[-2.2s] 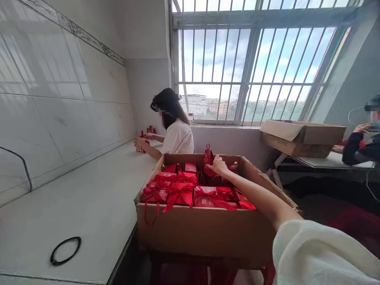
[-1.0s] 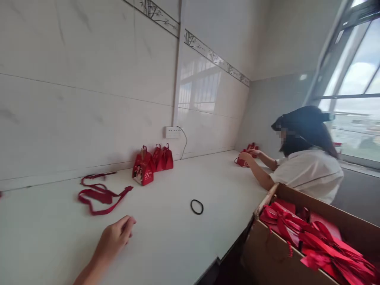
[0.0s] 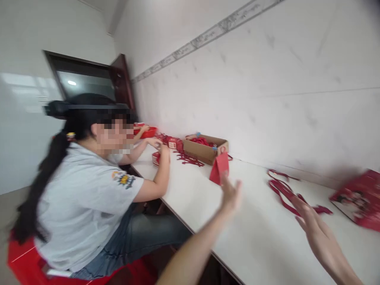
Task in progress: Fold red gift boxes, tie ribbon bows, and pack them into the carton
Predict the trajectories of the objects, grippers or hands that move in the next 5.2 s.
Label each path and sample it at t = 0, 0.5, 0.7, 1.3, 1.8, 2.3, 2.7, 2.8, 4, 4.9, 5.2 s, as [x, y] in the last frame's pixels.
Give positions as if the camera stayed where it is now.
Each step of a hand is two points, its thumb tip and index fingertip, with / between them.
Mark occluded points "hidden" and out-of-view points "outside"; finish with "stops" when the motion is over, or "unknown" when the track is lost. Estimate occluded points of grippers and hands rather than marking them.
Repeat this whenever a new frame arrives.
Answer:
red gift box with window and strap: [220, 168] [222, 166] [257, 171] outside outside outside outside outside outside outside outside
left hand: [224, 174]/[219, 166] [224, 161]/[218, 158] [252, 166]/[247, 162] outside/[372, 259] outside outside outside outside outside outside outside

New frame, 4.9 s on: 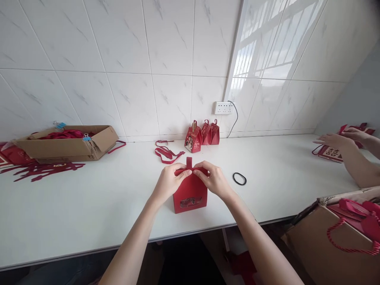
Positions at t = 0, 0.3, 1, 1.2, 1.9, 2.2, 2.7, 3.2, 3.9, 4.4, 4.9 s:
red gift box with window and strap: [190, 192] [190, 192] [190, 192] [190, 190] [184, 171] [182, 170] [181, 171] [184, 168] [179, 161] [178, 161] [181, 153]
left hand: [191, 169]/[191, 172] [186, 171]/[186, 170] [188, 170]/[188, 170] [188, 170]/[188, 170] [183, 158]/[183, 159] [180, 156]/[179, 159] [178, 176]/[178, 162] [178, 181]/[179, 168] [177, 165]/[172, 152] [177, 165]/[167, 152] [159, 159]/[165, 152]
right hand: [195, 169]/[193, 170] [194, 171]/[192, 172] [193, 169]/[191, 172] [194, 170]/[191, 171] [190, 156]/[189, 159] [184, 154]/[184, 157] [186, 171]/[188, 153] [190, 177]/[188, 169] [186, 160]/[178, 163] [187, 161]/[178, 163] [190, 156]/[185, 157]

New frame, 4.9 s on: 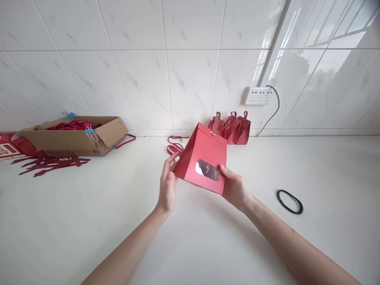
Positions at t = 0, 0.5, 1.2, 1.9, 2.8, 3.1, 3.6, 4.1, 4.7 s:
red gift box with window and strap: [203, 158] [211, 171] [203, 189] [205, 186] [203, 188] [202, 187] [198, 186] [202, 186] [202, 186]
left hand: [171, 168]/[180, 154] [195, 175]/[194, 165] [195, 173]/[190, 172] [192, 172]/[182, 153] [194, 176]/[176, 152] [194, 174]/[175, 150] [190, 168]/[175, 152] [214, 190]/[186, 148] [208, 180]/[191, 146]
right hand: [217, 164]/[207, 163] [224, 163]/[217, 159] [223, 164]/[224, 166] [224, 165]/[229, 163] [223, 168]/[226, 167] [218, 171]/[227, 168] [219, 172]/[220, 172] [209, 184]/[205, 176] [208, 187]/[204, 177]

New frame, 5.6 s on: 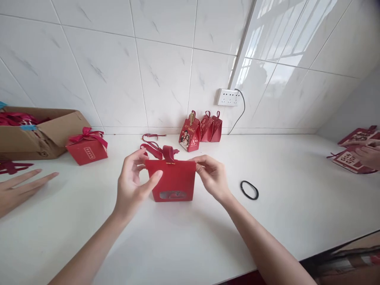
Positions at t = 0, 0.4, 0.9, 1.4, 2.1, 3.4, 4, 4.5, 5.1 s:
red gift box with window and strap: [172, 180] [180, 179] [181, 189] [182, 186] [181, 188] [184, 197] [186, 195] [184, 196] [183, 197]
left hand: [165, 172]/[150, 151] [167, 168]/[157, 166] [171, 171]/[162, 177] [171, 174]/[171, 184] [171, 179]/[169, 191] [176, 188]/[169, 208] [176, 189]/[172, 205] [172, 191]/[177, 201] [175, 190]/[174, 202]
right hand: [195, 164]/[190, 166] [201, 161]/[192, 156] [207, 169]/[204, 155] [204, 176]/[194, 169] [205, 176]/[197, 172] [192, 175]/[193, 176] [178, 186]/[205, 158] [170, 188]/[203, 151] [175, 193]/[188, 160]

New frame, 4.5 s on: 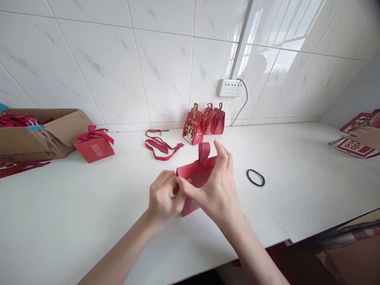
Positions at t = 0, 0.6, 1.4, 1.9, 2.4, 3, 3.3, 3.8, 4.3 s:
left hand: [182, 180]/[187, 189] [184, 179]/[184, 190] [186, 178]/[182, 193] [186, 178]/[181, 193] [186, 178]/[184, 190] [186, 178]/[186, 188] [186, 178]/[186, 188] [186, 178]/[186, 189] [187, 179]/[185, 191]
right hand: [180, 176]/[211, 139] [186, 180]/[198, 148] [205, 170]/[202, 161] [204, 172]/[204, 161] [210, 168]/[205, 166] [203, 166]/[206, 168] [205, 164]/[205, 167] [207, 162]/[204, 168] [203, 175]/[208, 158]

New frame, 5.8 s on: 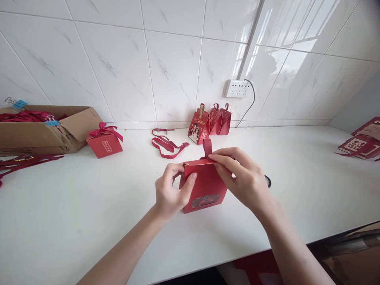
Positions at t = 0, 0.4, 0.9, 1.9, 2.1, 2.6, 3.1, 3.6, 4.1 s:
left hand: [194, 175]/[186, 174] [192, 173]/[190, 163] [195, 169]/[193, 151] [196, 168]/[202, 165] [197, 169]/[202, 165] [198, 169]/[201, 163] [199, 166]/[201, 162] [199, 168]/[202, 165] [205, 166]/[203, 167]
right hand: [219, 162]/[209, 158] [216, 163]/[208, 161] [214, 163]/[207, 160] [229, 171]/[225, 173] [223, 176]/[225, 164] [219, 171]/[210, 167] [217, 164]/[216, 165] [219, 168]/[212, 174] [220, 168]/[213, 173]

